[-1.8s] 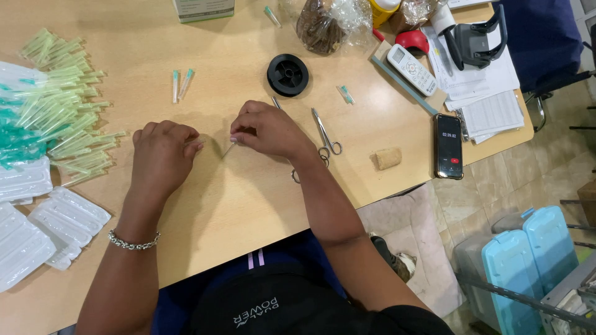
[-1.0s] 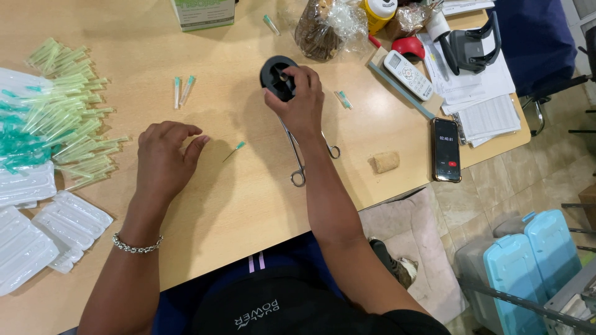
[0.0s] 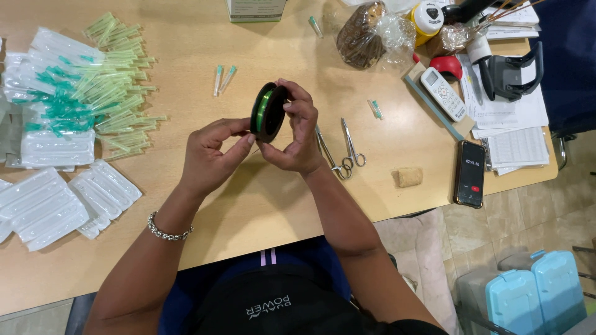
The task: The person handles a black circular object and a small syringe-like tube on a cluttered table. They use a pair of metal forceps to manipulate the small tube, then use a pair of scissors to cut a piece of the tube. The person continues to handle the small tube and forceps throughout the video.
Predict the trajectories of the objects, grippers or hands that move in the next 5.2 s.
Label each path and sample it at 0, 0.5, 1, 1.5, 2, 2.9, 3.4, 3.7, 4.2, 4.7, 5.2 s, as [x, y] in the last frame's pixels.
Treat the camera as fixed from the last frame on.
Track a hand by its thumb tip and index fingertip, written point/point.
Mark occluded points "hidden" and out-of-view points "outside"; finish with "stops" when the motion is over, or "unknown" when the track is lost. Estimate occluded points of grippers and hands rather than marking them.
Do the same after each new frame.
black spool of green line: [269, 113] [261, 108] [269, 112] [257, 118] [271, 109] [279, 104] [284, 93] [276, 94] [259, 93] stops
black pen: hidden hidden hidden hidden hidden hidden hidden hidden hidden [298, 8] [387, 114]
left hand: [253, 138]/[254, 124] [244, 128]/[246, 118] [240, 126]/[244, 103] [261, 140]/[253, 119] [245, 127]/[248, 126] [216, 110]/[223, 120] [158, 87]/[163, 94] [88, 75]/[87, 89] [91, 73]/[91, 84] [102, 74]/[105, 85] [111, 80]/[115, 86]
right hand: [254, 139]/[285, 109] [247, 137]/[281, 96] [264, 125]/[286, 112] [262, 132]/[280, 116] [274, 118]/[284, 104] [284, 106]/[294, 91] [286, 93]/[315, 78] [273, 96]/[290, 77] outside [311, 15]/outside [404, 123]/[406, 122]

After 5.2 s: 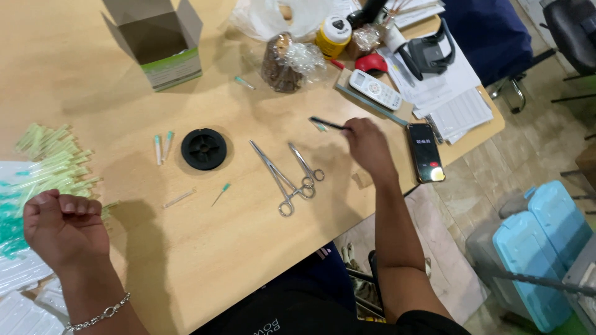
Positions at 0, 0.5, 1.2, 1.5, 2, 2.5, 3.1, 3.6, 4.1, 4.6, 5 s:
black pen: [332, 125] [356, 117] stops
white plastic bag holding a tan roll: [270, 17] [270, 17] [245, 12] [233, 9] [214, 5] [214, 5] [214, 5] hidden hidden hidden hidden
empty translucent white plastic bag: [312, 11] [312, 11] [312, 11] [312, 11] outside [330, 26] [407, 63] [399, 83] stops
left hand: [51, 192]/[55, 198] [55, 193]/[63, 196] [67, 193]/[76, 196] [67, 196]/[76, 199] [73, 194]/[81, 198] [73, 194]/[79, 199] [74, 188]/[85, 190] [134, 186]/[139, 192] outside/[10, 215] outside outside
right hand: [345, 132]/[347, 130] [334, 55]/[338, 56] unknown

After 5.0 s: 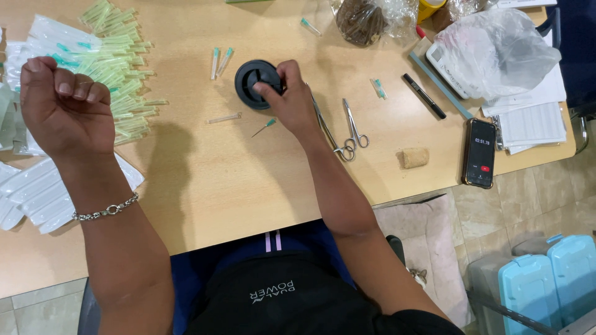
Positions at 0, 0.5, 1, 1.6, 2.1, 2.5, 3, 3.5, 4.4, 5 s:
black spool of green line: [258, 84] [322, 45] [334, 45] [332, 45] [343, 42] [321, 44] [290, 53] [277, 69] [274, 75] [274, 75]
small metal scissors: [353, 128] [353, 128] [353, 128] [353, 128] [353, 128] [353, 128] [353, 128] [353, 128] [359, 120] [362, 110]
left hand: [34, 60]/[49, 69] [21, 67]/[24, 70] [11, 89]/[8, 101] [4, 89]/outside unknown
right hand: [261, 84]/[279, 81] [332, 51]/[331, 45] [343, 51]/[348, 46] [340, 52]/[349, 42] [349, 51]/[355, 43] [328, 54]/[339, 47] [301, 59]/[312, 55] [287, 69]/[301, 55] [362, 140]/[364, 129] [348, 133]/[355, 127]

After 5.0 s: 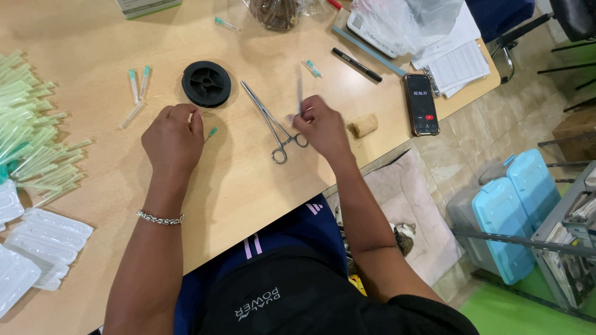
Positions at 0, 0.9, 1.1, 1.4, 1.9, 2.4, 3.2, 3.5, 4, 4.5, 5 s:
uncapped needle with green hub: [210, 134] [210, 134] [210, 134] [210, 134] [210, 134] [210, 134] [190, 127] [134, 121] [121, 123] [125, 127] [129, 127]
small metal scissors: [301, 98] [221, 125] [237, 111] [287, 89] [288, 95] stops
piece of thin green line: [199, 112] [198, 110] [194, 110] [188, 110] [177, 110] [194, 89] hidden hidden [154, 135] stops
left hand: [195, 114]/[193, 112] [198, 114]/[196, 115] [187, 106]/[188, 108] [153, 93]/[156, 94] [162, 97]/[165, 98] [188, 103]/[178, 94] [181, 134]/[182, 117] [135, 126]/[134, 119] [122, 124]/[109, 109] [130, 128]/[116, 112] [135, 129]/[122, 114]
right hand: [295, 123]/[301, 115] [222, 133]/[234, 143] [237, 125]/[241, 126] [291, 107]/[299, 98] [186, 116]/[186, 94] [208, 74]/[209, 67] [235, 56]/[235, 60] [195, 88]/[194, 88] [161, 134]/[161, 130] stops

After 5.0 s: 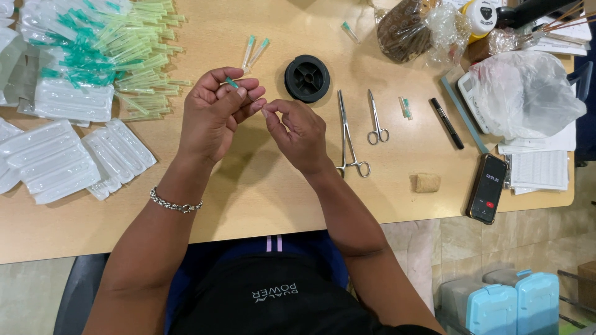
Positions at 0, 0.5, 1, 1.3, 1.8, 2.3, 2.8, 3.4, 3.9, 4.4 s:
left hand: [243, 92]/[239, 74] [245, 92]/[239, 76] [245, 91]/[239, 76] [246, 91]/[240, 77] [246, 92]/[241, 77] [248, 92]/[243, 77] [237, 84]/[231, 70] [241, 88]/[233, 71] [241, 88]/[225, 74] [239, 85]/[224, 76]
right hand: [266, 109]/[267, 107] [267, 109]/[268, 106] [269, 108]/[270, 109] [269, 108]/[270, 109] [266, 107]/[266, 104] [262, 111]/[267, 97] [271, 111]/[286, 93] [258, 117]/[277, 96] stops

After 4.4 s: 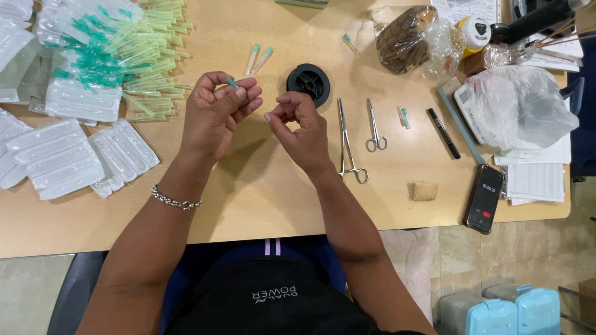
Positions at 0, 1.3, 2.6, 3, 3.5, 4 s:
uncapped needle with green hub: [237, 87] [278, 123] [281, 127] [281, 126] [284, 130] [286, 132]
piece of thin green line: hidden [316, 89] [295, 89] [282, 108] [282, 109] hidden
left hand: [243, 89]/[229, 80] [280, 127]/[277, 111] [285, 129]/[283, 115] [283, 130]/[282, 114] [285, 132]/[285, 118] [288, 134]/[286, 121]
right hand: [267, 115]/[279, 100] [377, 77]/[371, 78] [324, 82]/[324, 81] [289, 102]/[297, 86] [284, 106]/[298, 83] [281, 109]/[297, 85]

